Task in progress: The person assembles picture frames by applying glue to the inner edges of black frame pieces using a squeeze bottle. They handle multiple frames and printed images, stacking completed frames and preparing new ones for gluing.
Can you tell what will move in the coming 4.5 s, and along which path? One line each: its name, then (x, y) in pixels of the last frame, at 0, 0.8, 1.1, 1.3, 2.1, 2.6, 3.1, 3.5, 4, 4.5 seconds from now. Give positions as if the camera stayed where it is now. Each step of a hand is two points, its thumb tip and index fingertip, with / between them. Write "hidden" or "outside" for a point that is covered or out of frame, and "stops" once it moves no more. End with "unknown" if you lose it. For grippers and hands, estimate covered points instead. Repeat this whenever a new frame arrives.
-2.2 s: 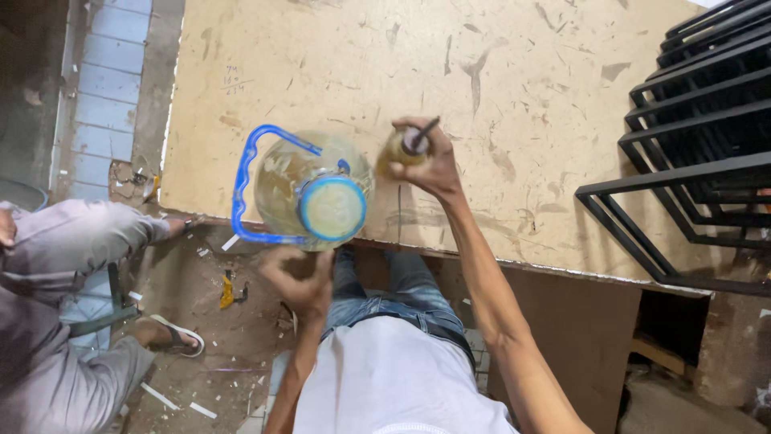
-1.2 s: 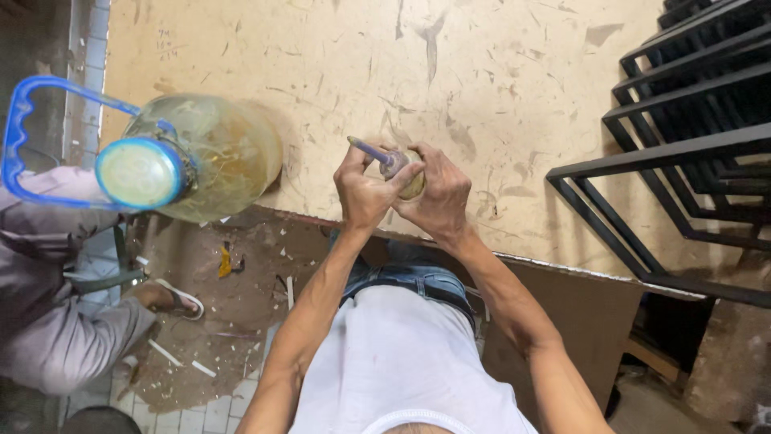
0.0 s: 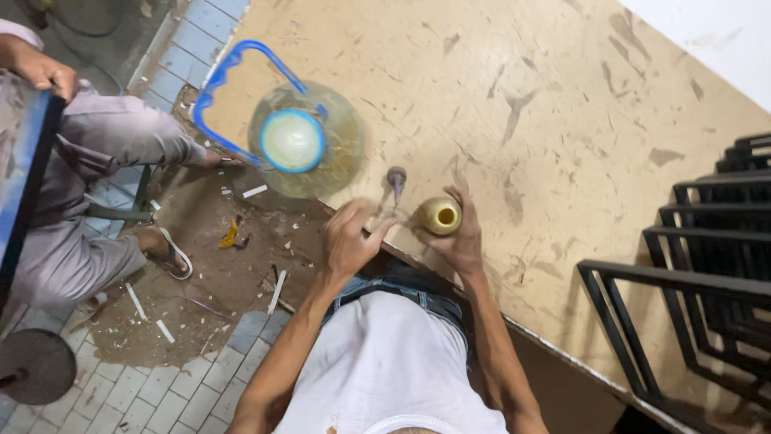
large plastic jug with blue handle: (306, 140) (320, 142) (316, 139) (306, 132) (328, 126) (340, 132) (379, 138) (366, 193) (290, 218) (278, 204)
round blue jug cap: (292, 141) hidden hidden hidden (413, 101) (392, 167) (434, 174) (472, 234) (406, 260) hidden
left hand: (391, 220)/(373, 205) (344, 154)/(287, 103) (343, 160)/(291, 101) (339, 154)/(280, 89) (358, 154)/(280, 85) (361, 208)/(327, 127) (303, 98)/(334, 105) (269, 161)/(310, 154) (192, 180)/(241, 179) (171, 153)/(214, 155)
right hand: (415, 233)/(456, 187) (289, 133)/(302, 107) (300, 158)/(293, 128) (298, 152)/(300, 118) (427, 101)/(409, 75) (353, 139)/(410, 106) (403, 151)/(442, 123) (425, 221)/(471, 167) (373, 249)/(406, 210) (385, 240)/(393, 222)

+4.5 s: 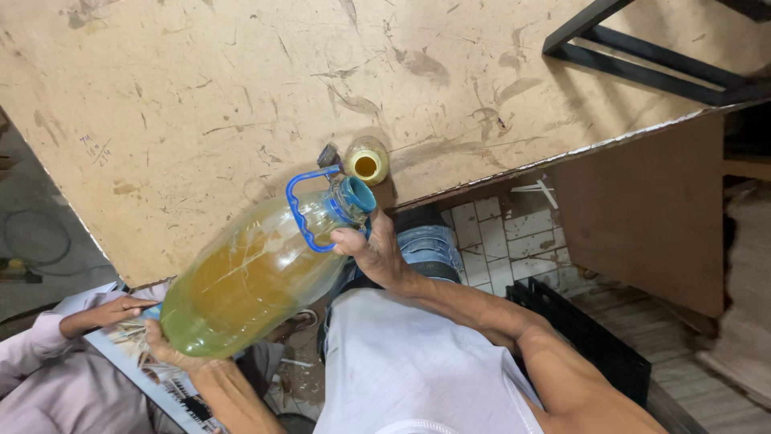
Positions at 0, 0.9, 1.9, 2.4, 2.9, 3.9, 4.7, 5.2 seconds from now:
large plastic jug with blue handle: (255, 272) (240, 279) (231, 286) (230, 284) (226, 286) stops
left hand: (147, 325)/(180, 285) (114, 341)/(146, 296) (93, 362)/(137, 309) (89, 355)/(138, 300) (88, 361)/(125, 302) (77, 374)/(106, 314) unknown
right hand: (339, 234)/(336, 204) (328, 226)/(329, 214) (329, 226)/(329, 229) (328, 225)/(327, 232) (325, 224)/(324, 230) (324, 222)/(320, 221) (324, 229)/(318, 219) (324, 231)/(316, 228)

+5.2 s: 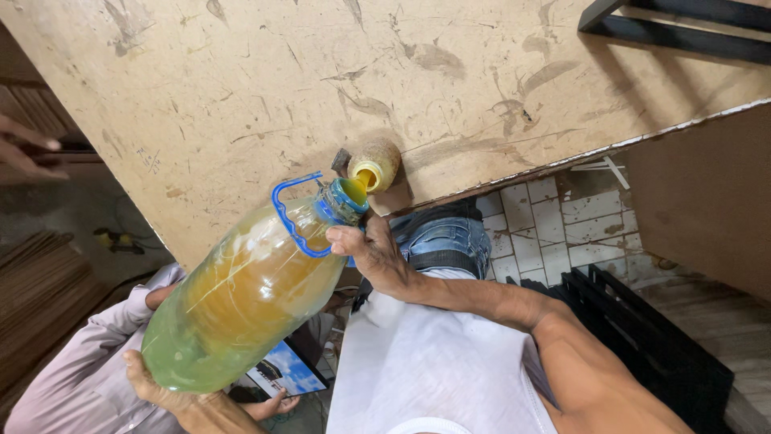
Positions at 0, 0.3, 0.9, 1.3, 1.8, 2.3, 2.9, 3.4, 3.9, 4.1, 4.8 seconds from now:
large plastic jug with blue handle: (243, 292) (242, 294) (243, 295) (242, 297) (241, 295) (245, 287) (269, 238) (269, 236) (265, 238) stops
round blue jug cap: hidden hidden hidden hidden hidden hidden (348, 232) (355, 235) (353, 237) (393, 248) hidden
right hand: (335, 238)/(332, 232) (337, 238)/(338, 240) (341, 235)/(336, 241) (339, 242)/(334, 239) (338, 239)/(334, 241) (335, 237)/(333, 228) (307, 258)/(325, 195) (313, 262)/(333, 199) (324, 258)/(329, 197) (365, 261)/(365, 204) (366, 189)/(376, 134)

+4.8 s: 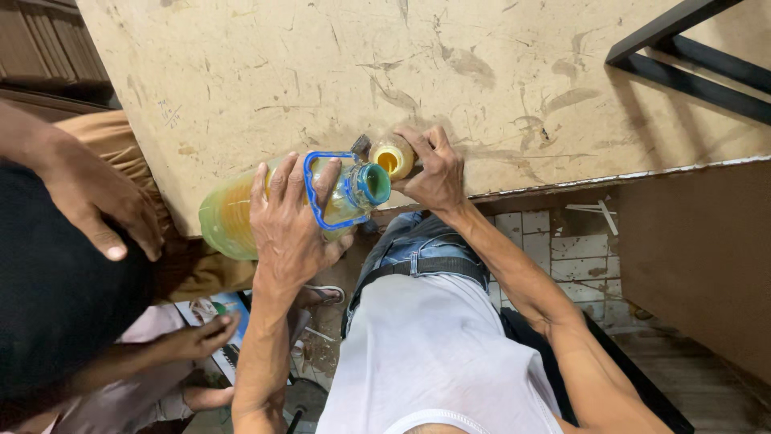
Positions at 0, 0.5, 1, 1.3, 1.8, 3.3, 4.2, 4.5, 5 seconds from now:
large plastic jug with blue handle: (279, 209) (281, 205) (281, 206) (241, 214) (172, 246) (179, 234) (197, 232) (205, 238) (379, 325)
round blue jug cap: hidden hidden (466, 159) (492, 108) (511, 115) (102, 249) (169, 213) (176, 230) (349, 368)
small glue squeeze bottle: (394, 154) (412, 163) (424, 162) (453, 100) (442, 101) stops
left hand: (356, 226)/(334, 160) (349, 230)/(340, 159) (349, 227)/(338, 159) (283, 228)/(219, 179) (210, 266)/(101, 247) (169, 245)/(78, 227) (200, 241)/(153, 226) (221, 236)/(215, 217) (411, 376)/(402, 329)
right hand: (380, 179)/(401, 127) (407, 178)/(414, 135) (429, 175)/(432, 130) (441, 123)/(464, 70) (499, 125)/(502, 89) (150, 264)/(83, 257) (151, 225)/(165, 192) (150, 238)/(203, 216) outside/(422, 378)

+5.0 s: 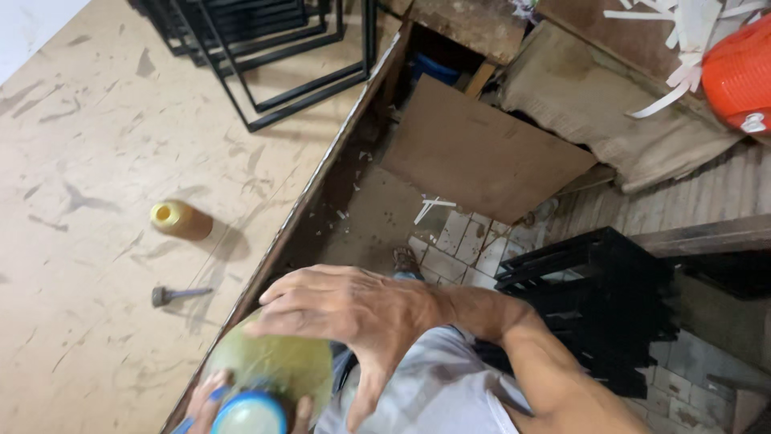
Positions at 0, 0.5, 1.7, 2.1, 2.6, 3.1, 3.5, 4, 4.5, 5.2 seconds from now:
large plastic jug with blue handle: (267, 374) outside outside stops
round blue jug cap: (251, 417) (532, 2) hidden hidden hidden hidden hidden hidden hidden hidden
small glue squeeze bottle: (181, 221) (181, 221) (181, 221) (181, 221) (157, 228) (28, 319) outside outside outside outside
purple nozzle cap: (173, 295) (173, 295) (173, 295) (173, 295) (129, 294) outside outside outside outside outside
left hand: (310, 363)/(259, 337) (550, 28)/outside (343, 251)/(329, 249) (192, 292)/(176, 311) (144, 292)/(124, 296) outside outside outside outside outside
right hand: (348, 418)/(270, 327) (499, 68)/outside (438, 95)/(447, 73) (239, 224)/(212, 175) (189, 250)/(152, 227) (103, 316)/(21, 306) (53, 384)/outside (39, 426)/outside outside (64, 408)/outside

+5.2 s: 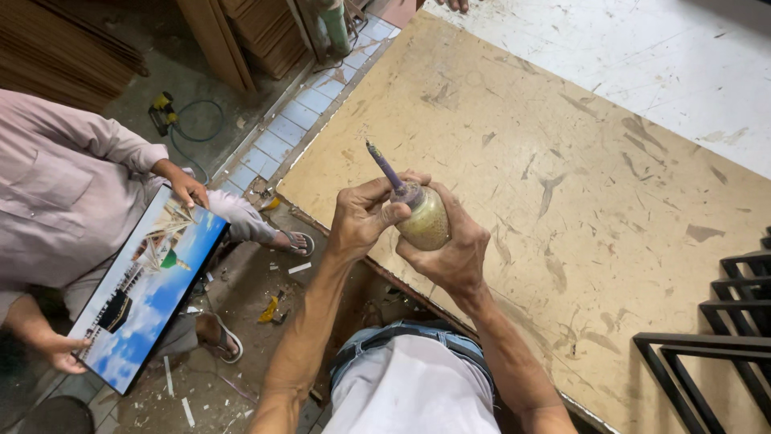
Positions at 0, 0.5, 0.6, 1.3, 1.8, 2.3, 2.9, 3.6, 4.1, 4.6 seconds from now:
small glue squeeze bottle: (422, 218) (429, 229) (428, 230) (467, 270) (493, 319) (551, 381) (583, 432) outside outside outside
purple nozzle cap: (398, 183) (398, 198) (403, 198) (439, 226) (486, 283) (579, 353) outside outside outside outside
black rectangular picture frame: (713, 388) (713, 388) (713, 388) (713, 388) (713, 388) (713, 388) (713, 388) outside (549, 183) (494, 167)
left hand: (408, 213)/(416, 182) (409, 227)/(421, 192) (417, 224)/(423, 192) (431, 257)/(448, 228) (470, 308)/(493, 285) (537, 373)/(567, 353) outside outside (458, 220)/(502, 214) (571, 120)/(572, 99)
right hand: (404, 236)/(429, 185) (410, 252)/(430, 199) (408, 249)/(433, 199) (422, 275)/(463, 235) (441, 315)/(489, 285) (478, 384)/(531, 332) (530, 391)/(547, 364) outside outside outside

